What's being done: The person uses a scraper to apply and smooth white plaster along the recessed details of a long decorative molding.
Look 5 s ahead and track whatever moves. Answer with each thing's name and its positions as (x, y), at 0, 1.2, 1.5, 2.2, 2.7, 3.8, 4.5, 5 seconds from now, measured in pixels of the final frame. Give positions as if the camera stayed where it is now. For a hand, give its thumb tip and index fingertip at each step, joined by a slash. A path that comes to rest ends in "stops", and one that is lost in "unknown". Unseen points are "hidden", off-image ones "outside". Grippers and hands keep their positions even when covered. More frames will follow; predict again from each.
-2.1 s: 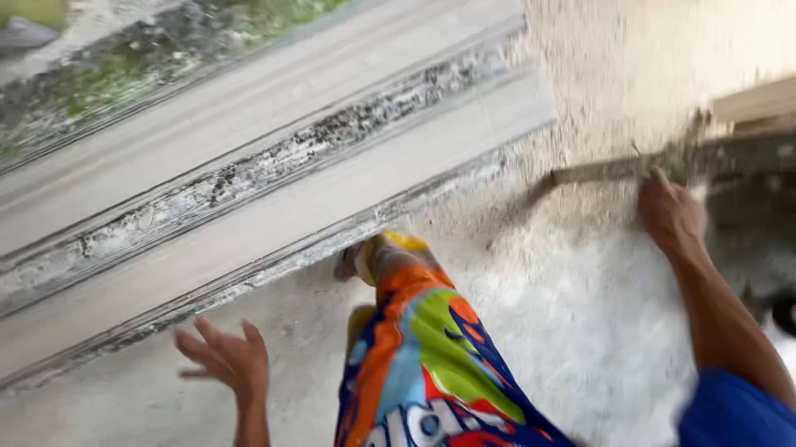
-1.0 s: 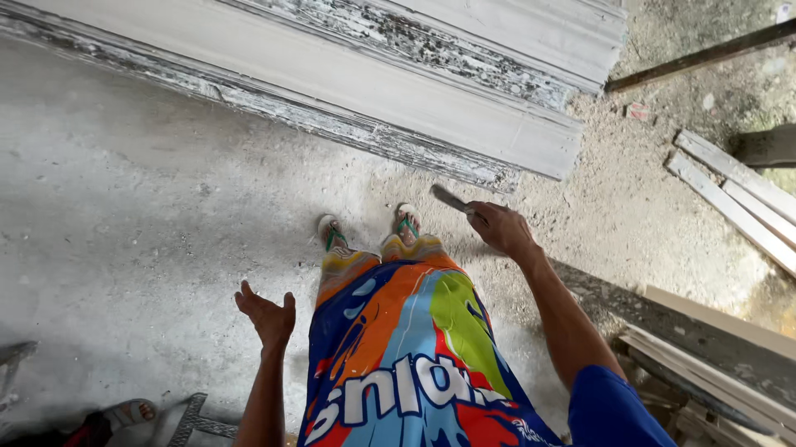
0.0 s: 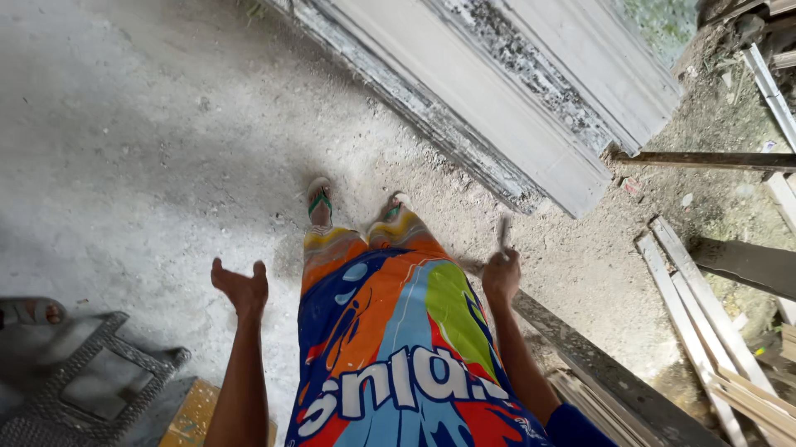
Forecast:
metal scraper with dark handle: (504, 238) (451, 203) (480, 210) (397, 132) (359, 117) (498, 279) (569, 178) (490, 60)
left hand: (261, 270)/(218, 265) (261, 283)/(223, 277) (260, 300)/(222, 297) (277, 316)/(239, 323) (263, 357)/(233, 374) (228, 230)/(197, 193) (364, 30)/outside outside
right hand: (496, 257)/(502, 257) (452, 232)/(459, 220) (483, 233)/(485, 225) (404, 160)/(402, 142) (366, 144)/(363, 129) (484, 296)/(478, 302) (554, 204)/(552, 205) (501, 106)/(500, 95)

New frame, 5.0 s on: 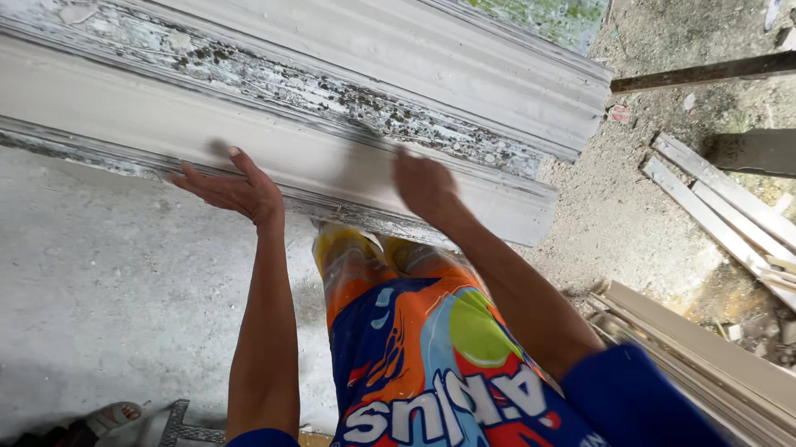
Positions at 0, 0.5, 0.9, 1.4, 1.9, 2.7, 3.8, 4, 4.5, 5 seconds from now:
metal scraper with dark handle: (383, 142) (472, 164) (605, 255) (588, 227) (506, 173) (378, 128) (90, 36) outside outside outside
left hand: (230, 151)/(179, 166) (233, 155)/(184, 169) (239, 158)/(187, 166) (238, 153)/(183, 163) (200, 152)/(150, 174) (229, 141)/(170, 159) (165, 204)/(173, 166) (44, 186)/(93, 159) outside outside
right hand: (411, 185)/(408, 171) (492, 205)/(490, 199) (602, 258)/(606, 267) (589, 246)/(589, 243) (528, 194)/(521, 179) (399, 139)/(391, 128) (115, 50)/(124, 40) outside outside outside

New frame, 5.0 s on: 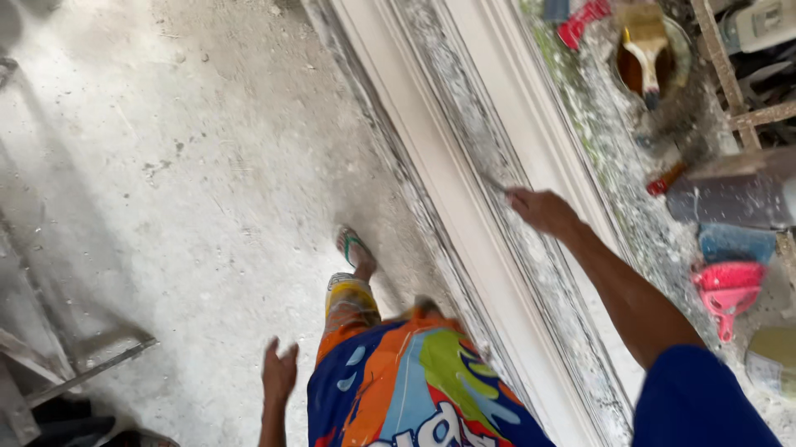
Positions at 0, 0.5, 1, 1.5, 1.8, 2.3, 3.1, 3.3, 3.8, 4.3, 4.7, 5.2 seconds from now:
metal scraper with dark handle: (498, 186) (474, 131) outside outside outside outside outside outside outside (424, 12) outside outside
left hand: (297, 352)/(278, 347) (203, 263)/(189, 267) (143, 122)/(121, 126) (178, 124)/(154, 121) (97, 45)/(81, 52) (130, 59)/(112, 65) (119, 86)/(103, 95) (152, 120)/(128, 130) (130, 85)/(115, 97) (108, 57)/(93, 65) (120, 12)/(101, 13) outside
right hand: (514, 206)/(512, 200) (486, 142)/(488, 152) outside outside outside outside outside outside outside (424, 25)/(430, 17) outside outside

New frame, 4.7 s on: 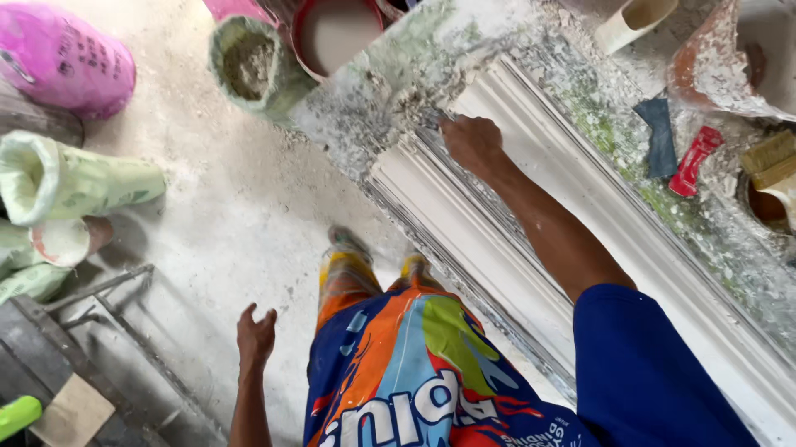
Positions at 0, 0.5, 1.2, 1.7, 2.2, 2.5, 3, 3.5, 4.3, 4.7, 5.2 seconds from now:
metal scraper with dark handle: (435, 120) (312, 65) (307, 80) (313, 74) (344, 118) (388, 155) (529, 213) (515, 193) (511, 191) (530, 222) (528, 215)
left hand: (276, 313)/(257, 308) (241, 229)/(229, 225) (193, 197)/(186, 203) (190, 168)/(185, 172) (202, 170)/(198, 170) (215, 141)/(211, 135) (240, 120)/(229, 127) (232, 182)/(218, 171) (270, 184)/(260, 172) (229, 214)/(216, 208) (265, 185)/(255, 173)
right hand: (452, 142)/(447, 133) (331, 100)/(328, 76) (324, 117)/(311, 92) (321, 91)/(321, 92) (326, 132)/(344, 122) (376, 162)/(392, 151) (520, 226)/(515, 242) (505, 205)/(498, 221) (508, 213)/(507, 225) (528, 233)/(519, 249) (522, 227)/(513, 240)

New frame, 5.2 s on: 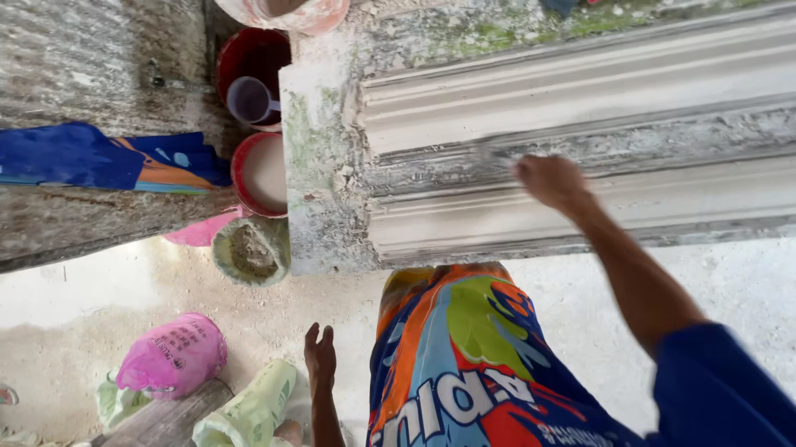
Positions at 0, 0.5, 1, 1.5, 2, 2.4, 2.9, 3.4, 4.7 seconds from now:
metal scraper with dark handle: (507, 159) (415, 180) (386, 180) (285, 220) (278, 235) (287, 200) (380, 201) (462, 161) (699, 135)
left hand: (329, 337)/(317, 333) (327, 358)/(315, 357) (334, 360)/(323, 359) (307, 340)/(299, 338) (265, 316)/(264, 318) (265, 306)/(264, 307) (250, 299)/(246, 299) (227, 244)/(221, 233) (555, 141)/(557, 81)
right hand: (514, 173)/(520, 186) (435, 192)/(441, 188) (412, 201)/(411, 196) (311, 238)/(285, 224) (288, 245)/(302, 249) (297, 233)/(312, 240) (375, 223)/(385, 212) (449, 172)/(450, 167) (700, 145)/(684, 143)

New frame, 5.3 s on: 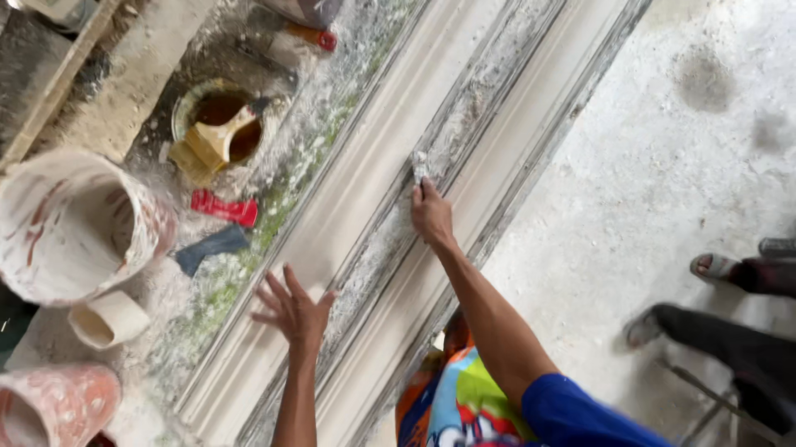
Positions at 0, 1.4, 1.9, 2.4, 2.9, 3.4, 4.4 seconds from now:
metal scraper with dark handle: (420, 171) outside outside outside outside outside outside
left hand: (337, 312)/(287, 280) (511, 48)/(468, 11) outside outside outside outside outside
right hand: (421, 194)/(423, 188) outside outside outside outside outside outside

